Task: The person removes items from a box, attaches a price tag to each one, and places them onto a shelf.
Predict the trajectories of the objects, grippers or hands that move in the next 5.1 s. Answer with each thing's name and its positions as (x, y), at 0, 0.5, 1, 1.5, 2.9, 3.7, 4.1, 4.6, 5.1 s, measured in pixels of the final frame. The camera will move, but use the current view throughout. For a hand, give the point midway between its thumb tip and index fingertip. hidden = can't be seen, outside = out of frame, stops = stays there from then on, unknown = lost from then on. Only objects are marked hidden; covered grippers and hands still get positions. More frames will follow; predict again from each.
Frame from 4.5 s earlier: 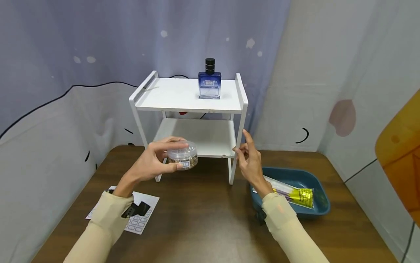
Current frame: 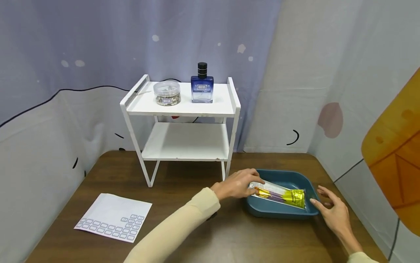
yellow and clear pack of paintbrushes: (276, 194) (275, 193) (276, 194) (276, 195) (272, 172) (228, 208) (203, 214) (197, 219) (194, 217)
left hand: (258, 187) (262, 186) (265, 188) (266, 190) (260, 170) (215, 201) (196, 209) (192, 213) (190, 212)

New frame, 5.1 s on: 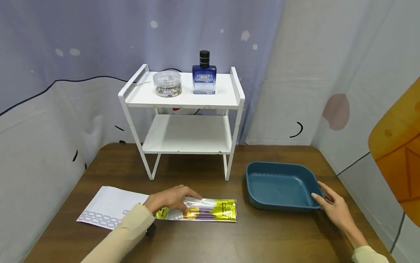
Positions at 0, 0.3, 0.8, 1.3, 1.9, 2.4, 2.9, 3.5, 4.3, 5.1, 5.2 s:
white sheet of price labels: (115, 208) (115, 208) (115, 208) (115, 208) (115, 208) (117, 209) (117, 209) (119, 209) (129, 202) (162, 203) (165, 199)
small blue-bordered price sticker: (126, 212) (126, 212) (126, 212) (126, 212) (126, 212) (126, 212) (126, 212) (127, 213) (134, 205) (165, 207) (168, 201)
left hand: (192, 204) (192, 204) (188, 195) (165, 183) (126, 188) (106, 197) (105, 202) (110, 197) (121, 182) (153, 174) (151, 170)
right hand: (311, 187) (311, 187) (313, 185) (309, 177) (229, 181) (163, 204) (135, 225) (135, 230) (144, 195) (165, 196) (169, 192)

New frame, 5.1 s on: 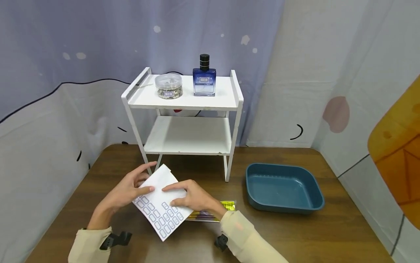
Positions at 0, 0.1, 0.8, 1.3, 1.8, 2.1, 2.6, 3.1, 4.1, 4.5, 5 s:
white sheet of price labels: (162, 202) (165, 198) (178, 186) (178, 190) (176, 186) (176, 186) (178, 185) (179, 186) (167, 195) (135, 196) (122, 202)
small blue-bordered price sticker: (165, 206) (168, 201) (178, 188) (180, 193) (178, 188) (179, 187) (179, 188) (180, 190) (186, 192) (190, 192) (192, 191)
left hand: (154, 174) (152, 170) (161, 179) (171, 190) (171, 185) (171, 184) (172, 184) (173, 185) (158, 192) (127, 195) (117, 206)
right hand: (166, 195) (170, 192) (181, 180) (180, 185) (179, 185) (178, 185) (179, 186) (180, 189) (187, 191) (192, 191) (193, 189)

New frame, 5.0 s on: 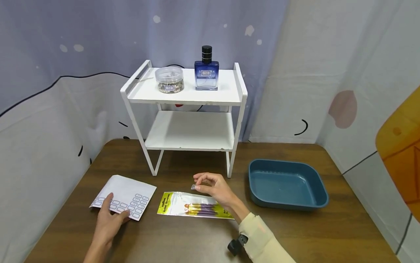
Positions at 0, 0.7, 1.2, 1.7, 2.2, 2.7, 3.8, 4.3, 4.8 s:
small blue-bordered price sticker: (194, 187) (201, 186) (212, 183) (213, 187) (207, 199) (203, 205) stops
left hand: (119, 201) (138, 200) (184, 208) (195, 219) (196, 222) stops
right hand: (194, 185) (200, 183) (210, 181) (210, 186) (205, 197) (202, 203) (200, 203) (202, 201) (202, 193)

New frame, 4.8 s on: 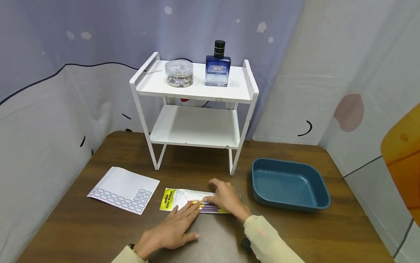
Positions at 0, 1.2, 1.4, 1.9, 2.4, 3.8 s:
left hand: (198, 221) (198, 221) (199, 221) (200, 220) (198, 205) (205, 198)
right hand: (204, 190) (208, 188) (211, 183) (227, 161) (243, 131) (246, 124)

